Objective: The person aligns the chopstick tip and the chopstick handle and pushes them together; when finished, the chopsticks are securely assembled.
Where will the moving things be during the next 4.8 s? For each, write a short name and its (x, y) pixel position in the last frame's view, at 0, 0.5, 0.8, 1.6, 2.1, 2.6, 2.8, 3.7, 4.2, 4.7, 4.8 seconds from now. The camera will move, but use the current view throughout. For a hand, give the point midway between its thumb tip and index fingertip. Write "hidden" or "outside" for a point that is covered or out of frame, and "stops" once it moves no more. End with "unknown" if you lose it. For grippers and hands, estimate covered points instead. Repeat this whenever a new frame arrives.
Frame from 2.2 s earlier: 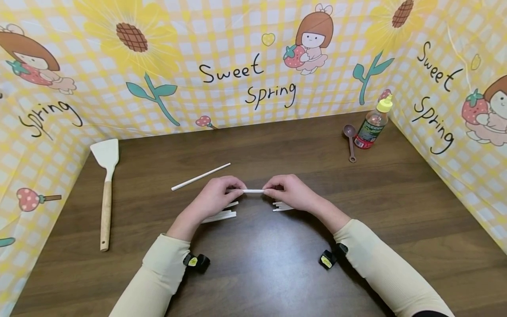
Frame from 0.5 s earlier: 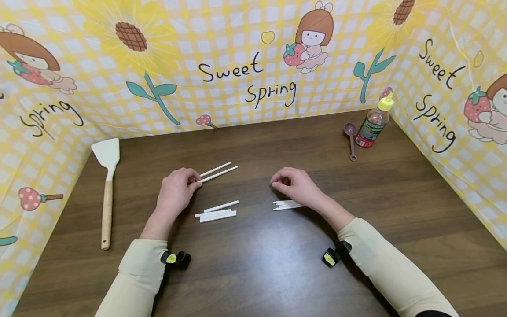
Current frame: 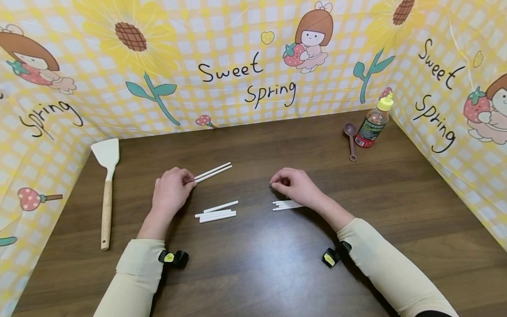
white chopstick handle: (221, 207) (221, 207) (221, 207) (221, 207) (220, 204) (220, 202) (219, 201) (220, 196) (218, 189) stops
white chopstick tip: (286, 202) (286, 202) (286, 202) (289, 201) (288, 200) (287, 198) (285, 197) (282, 190) stops
left hand: (187, 182) (195, 181) (208, 186) (220, 201) (219, 200) (218, 200) (218, 200) (219, 195) (218, 187) (221, 190) (221, 191)
right hand: (264, 185) (264, 186) (267, 188) (272, 198) (271, 197) (270, 197) (270, 196) (266, 190) stops

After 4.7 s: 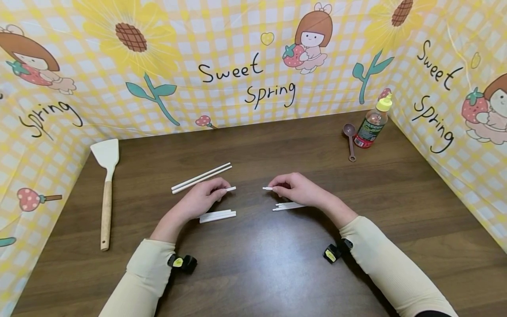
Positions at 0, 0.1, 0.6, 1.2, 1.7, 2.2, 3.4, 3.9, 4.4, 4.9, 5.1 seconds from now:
white chopstick handle: (219, 192) (219, 192) (221, 193) (224, 194) (228, 194) (232, 195) (238, 196) stops
white chopstick tip: (279, 189) (279, 189) (276, 191) (275, 192) (274, 193) (272, 194) stops
left hand: (221, 190) (221, 191) (222, 192) (225, 193) (229, 194) (232, 196) (238, 197) stops
right hand: (262, 190) (262, 190) (259, 191) (258, 193) (257, 193) (256, 194) stops

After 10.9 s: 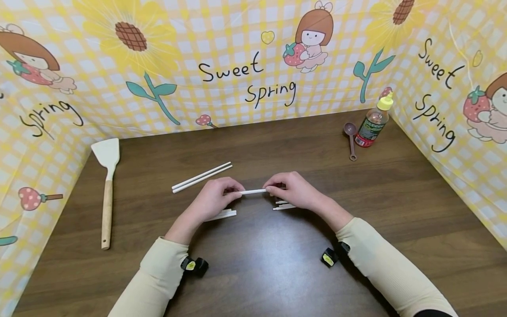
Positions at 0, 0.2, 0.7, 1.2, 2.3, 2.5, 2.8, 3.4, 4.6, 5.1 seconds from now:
white chopstick handle: (238, 193) (236, 191) (226, 187) (210, 185) (192, 185) stops
white chopstick tip: (268, 190) (265, 187) (257, 182) (242, 178) (222, 173) stops
white chopstick handle: (226, 210) (226, 210) (226, 210) (226, 210) (226, 210) (226, 210) (226, 210) (226, 210) (226, 210) (214, 212)
left hand: (235, 194) (231, 191) (221, 186) (209, 184) (190, 184) (189, 184) (188, 184) (190, 183) (216, 205) (216, 206)

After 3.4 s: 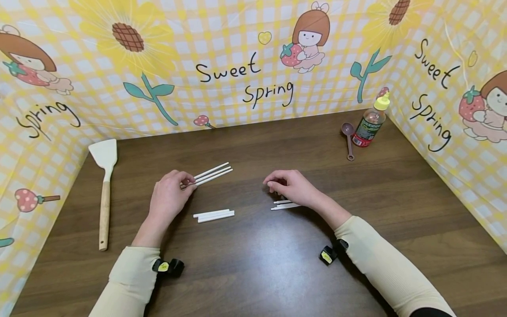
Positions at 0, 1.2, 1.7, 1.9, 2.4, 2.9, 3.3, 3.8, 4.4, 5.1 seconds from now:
white chopstick handle: (212, 213) (212, 213) (210, 212) (211, 209) (210, 208) (209, 207) (210, 203) (210, 198) (212, 198) (218, 197)
white chopstick tip: (284, 202) (284, 202) (289, 200) (287, 199) (285, 198) (285, 198) (280, 192) (278, 188) stops
left hand: (188, 183) (214, 205) (213, 207) (213, 204) (212, 205) (212, 205) (213, 201) (214, 197) (216, 198) (220, 196)
right hand: (258, 184) (268, 196) (271, 199) (270, 199) (269, 199) (269, 198) (265, 193) (261, 188) stops

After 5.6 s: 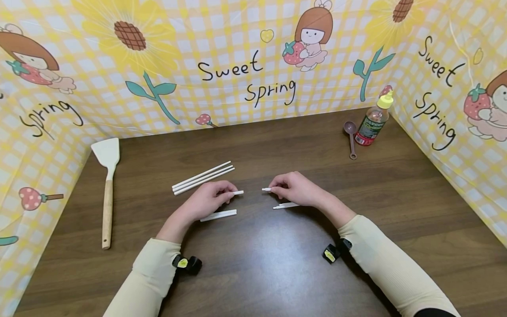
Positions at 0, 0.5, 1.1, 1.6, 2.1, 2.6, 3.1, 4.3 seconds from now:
white chopstick handle: (227, 195) (233, 193) (235, 195) (237, 195) stops
white chopstick tip: (278, 189) (276, 190) (274, 192) (272, 193) stops
left hand: (227, 194) (233, 193) (236, 195) stops
right hand: (262, 191) (259, 192) (257, 194) (256, 195) (256, 196) stops

